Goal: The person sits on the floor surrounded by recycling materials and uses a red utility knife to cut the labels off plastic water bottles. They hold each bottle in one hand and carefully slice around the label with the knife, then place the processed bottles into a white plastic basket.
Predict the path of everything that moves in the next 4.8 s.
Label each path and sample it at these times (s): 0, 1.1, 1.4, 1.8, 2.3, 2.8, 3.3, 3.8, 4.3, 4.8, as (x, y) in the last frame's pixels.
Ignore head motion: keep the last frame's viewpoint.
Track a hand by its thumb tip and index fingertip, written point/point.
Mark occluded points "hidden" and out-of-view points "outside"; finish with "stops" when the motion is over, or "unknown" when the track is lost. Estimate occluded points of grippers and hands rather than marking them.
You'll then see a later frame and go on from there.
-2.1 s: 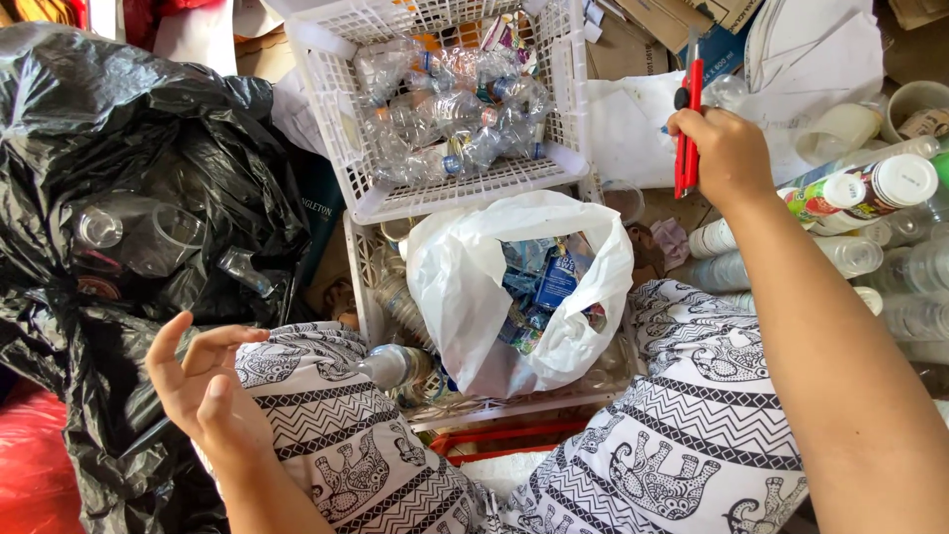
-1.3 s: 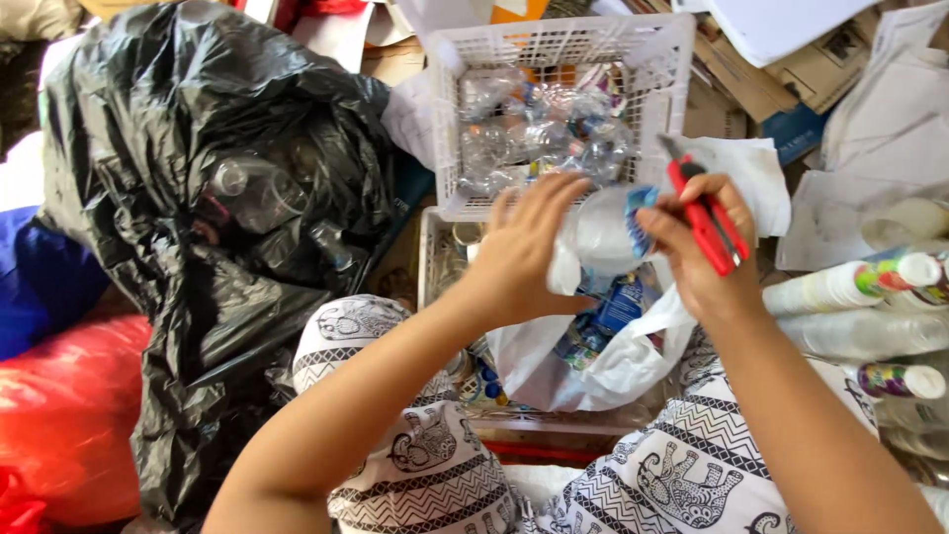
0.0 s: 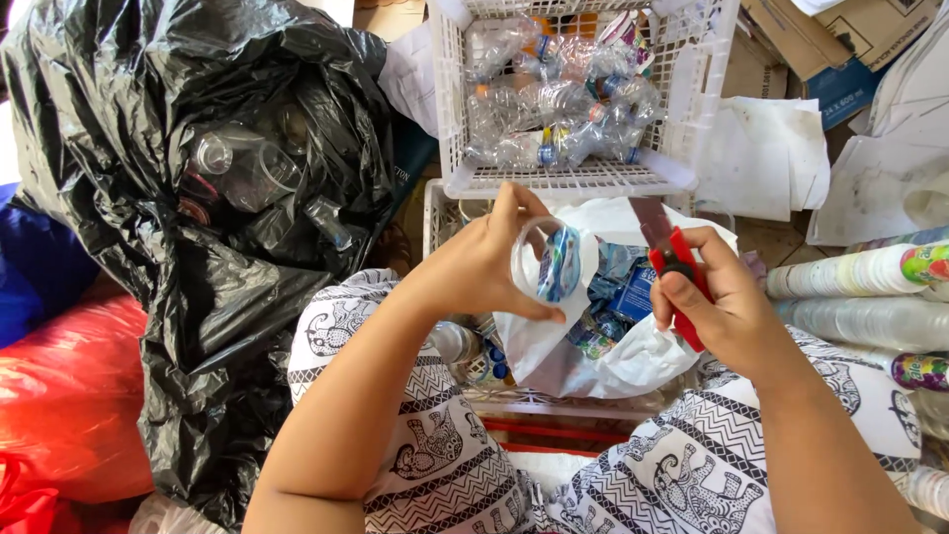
red utility knife: (675, 277) (664, 270) (656, 273) (649, 280) (643, 285) (647, 281) stops
clear plastic cup: (543, 260) (562, 251) (559, 250) (557, 251) (563, 264) (556, 258) (555, 259) (559, 261) (552, 246) (556, 247)
blue printed film lid: (559, 264) (576, 257) (578, 258) (577, 260) (579, 271) (573, 263) (574, 267) (575, 267) (564, 245) (564, 249)
left hand: (554, 322)/(534, 218) (566, 298)/(590, 196) (566, 295)/(590, 197) (561, 304)/(582, 199) (569, 315)/(591, 215) (564, 304)/(586, 205) (565, 305)/(586, 208) (568, 305)/(588, 206) (569, 286)/(581, 193) (566, 278)/(581, 192)
right hand: (668, 280)/(659, 251) (648, 275)/(641, 282) (644, 278)/(642, 283) (638, 281)/(634, 286) (630, 285)/(625, 286) (635, 282)/(631, 285) (625, 280)/(635, 274) (614, 282)/(627, 273) (626, 278)/(638, 274) (623, 276)/(642, 272)

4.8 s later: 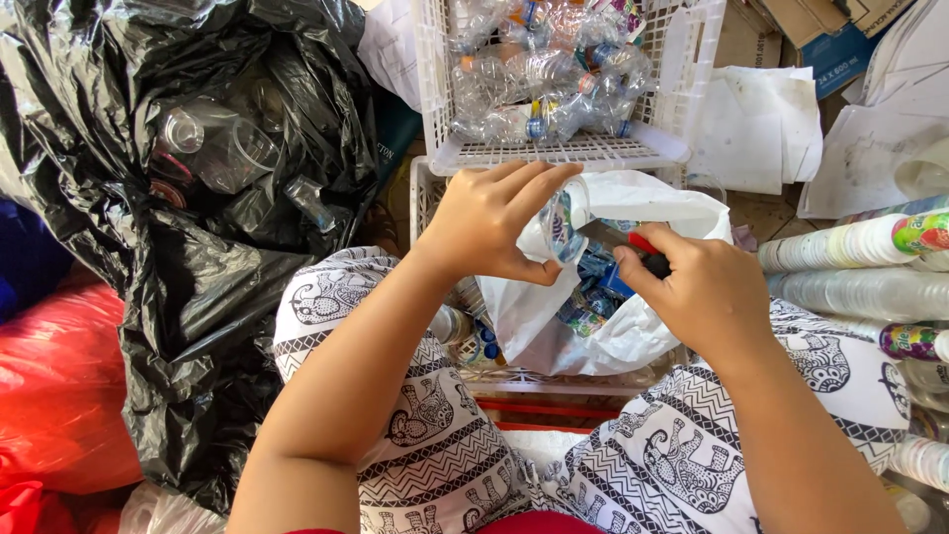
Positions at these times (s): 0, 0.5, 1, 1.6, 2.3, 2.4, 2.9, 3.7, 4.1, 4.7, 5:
red utility knife: (644, 249) (646, 246) (643, 247) (654, 233) (652, 237) (644, 239) (646, 233) (659, 230) (655, 248) (701, 231) (632, 270)
clear plastic cup: (553, 223) (555, 216) (554, 213) (564, 206) (567, 211) (570, 213) (572, 220) (586, 210) (600, 210) (589, 213) (584, 244)
blue printed film lid: (560, 224) (564, 219) (562, 213) (576, 206) (592, 208) (594, 212) (596, 222) (625, 217) (636, 216) (607, 209) (600, 249)
left hand: (563, 255)/(578, 164) (569, 245)/(574, 158) (569, 235)/(569, 150) (572, 234)/(583, 128) (585, 236)/(578, 172) (582, 231)/(579, 176) (593, 247)/(584, 174) (591, 243)/(571, 176) (582, 215)/(573, 178) (584, 247)/(584, 167) (574, 279)/(582, 217)
right hand: (621, 251)/(640, 247) (622, 247)/(635, 252) (616, 249)/(631, 254) (629, 234)/(639, 220) (626, 238)/(637, 220) (619, 234)/(628, 220) (609, 248)/(643, 231) (605, 216)/(667, 270) (649, 195)/(660, 266) (656, 229)/(658, 193) (602, 281)/(593, 250)

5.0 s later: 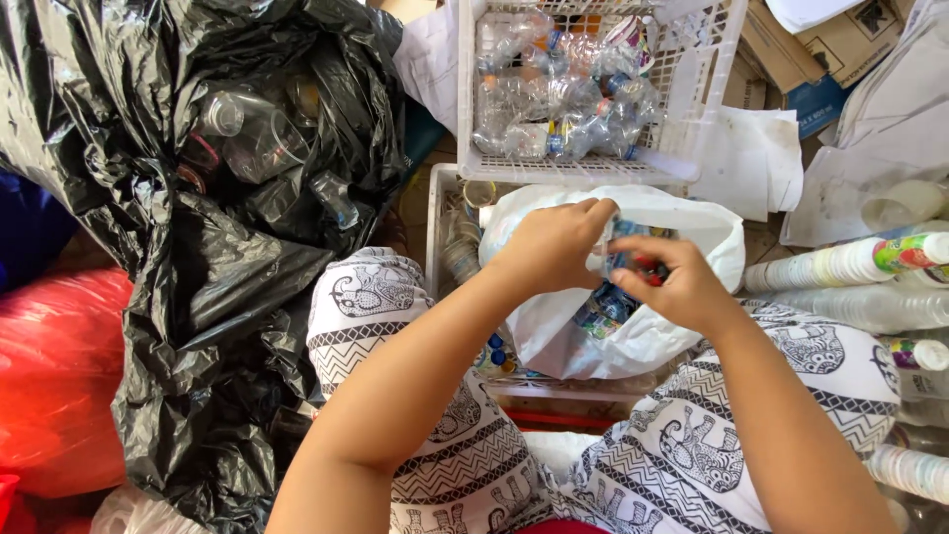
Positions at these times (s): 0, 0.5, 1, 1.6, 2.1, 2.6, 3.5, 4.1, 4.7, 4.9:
red utility knife: (647, 268) (681, 265) (699, 300) (705, 304) (696, 302) (675, 260) (663, 262) (653, 256) (664, 250) (661, 251)
clear plastic cup: (601, 245) (613, 226) (622, 247) (632, 261) (627, 295) (598, 261) (594, 236) (597, 233) stops
blue printed film lid: (617, 249) (650, 225) hidden hidden hidden hidden hidden hidden hidden hidden
left hand: (588, 278)/(601, 219) (622, 267)/(625, 197) (628, 285)/(636, 212) (643, 297)/(643, 222) (622, 335)/(633, 252) (588, 298)/(601, 224) (592, 274)/(590, 198) (610, 266)/(590, 196) (610, 257)/(599, 188) (607, 262)/(600, 193)
right hand: (618, 278)/(610, 249) (646, 243)/(643, 251) (652, 252)/(652, 250) (676, 258)/(667, 242) (656, 285)/(650, 263) (640, 248)/(656, 247) (631, 251)/(646, 256) (629, 248)/(640, 253) (636, 237)/(653, 244) (633, 241)/(649, 245)

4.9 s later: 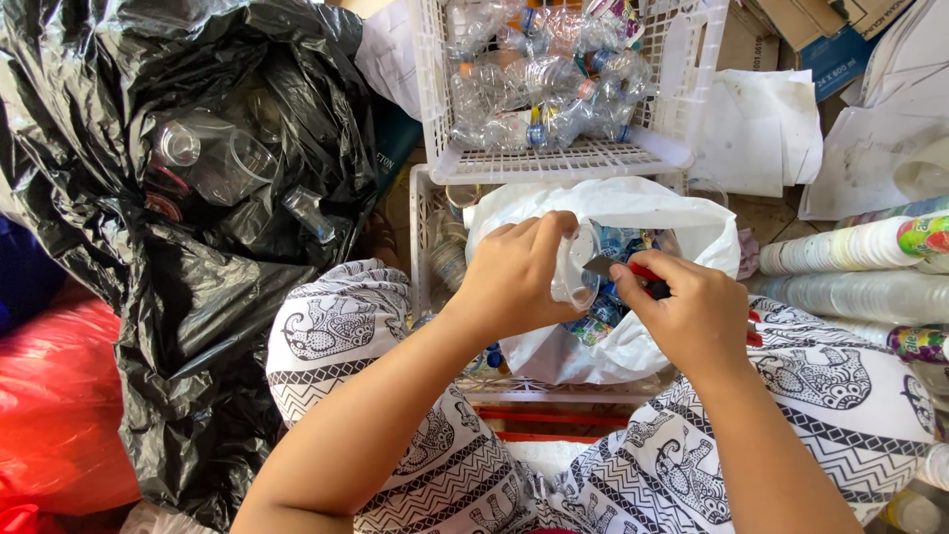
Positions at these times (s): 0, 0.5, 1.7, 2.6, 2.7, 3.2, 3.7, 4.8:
red utility knife: (648, 277) (648, 278) (637, 278) (655, 267) (674, 267) (648, 269) (704, 254) (682, 292)
clear plastic cup: (574, 263) (576, 264) (583, 248) (592, 259) (586, 257) (593, 261) (589, 257) (608, 284)
left hand: (587, 296)/(571, 225) (590, 289)/(571, 224) (592, 263)/(577, 208) (593, 249)/(595, 211) (583, 251)/(587, 209) (589, 258)/(595, 215) (593, 259)/(585, 211) (632, 318)/(607, 240)
right hand: (616, 268)/(635, 270) (619, 269)/(633, 271) (605, 271)/(613, 275) (625, 257)/(628, 268) (639, 249)/(639, 259) (619, 268)/(619, 273) (665, 248)/(668, 250) (642, 266)/(646, 255)

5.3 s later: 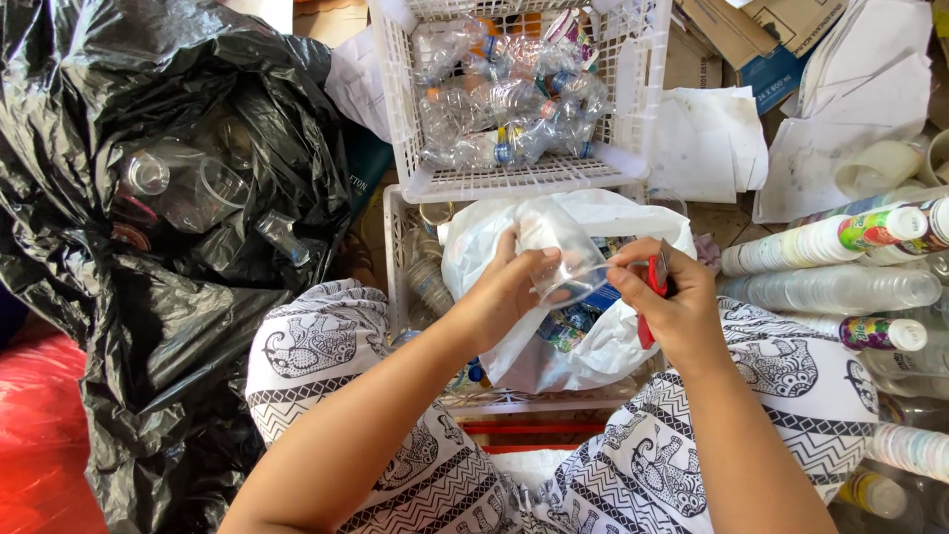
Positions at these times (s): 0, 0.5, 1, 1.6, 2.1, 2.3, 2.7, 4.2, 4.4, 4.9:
red utility knife: (652, 294) (627, 312) (589, 334) (603, 338) (599, 339) (599, 339) (602, 343) (596, 342) (597, 335) (611, 340)
clear plastic cup: (560, 252) (517, 224) (512, 222) (522, 224) (518, 224) (518, 224) (514, 222) (513, 219) (529, 232) (530, 220)
left hand: (553, 253)/(536, 223) (524, 225)/(521, 202) (504, 210)/(518, 208) (528, 220)/(522, 204) (535, 225)/(518, 203) (535, 225)/(514, 202) (537, 222)/(511, 200) (539, 214)/(487, 201) (530, 230)/(501, 206) (552, 235)/(493, 194)
right hand: (608, 272)/(613, 261) (613, 266)/(589, 263) (575, 275)/(563, 280) (582, 274)/(564, 282) (582, 274)/(563, 281) (581, 273)/(564, 282) (578, 276)/(564, 285) (572, 280)/(563, 286) (583, 270)/(572, 274) (591, 269)/(576, 278)

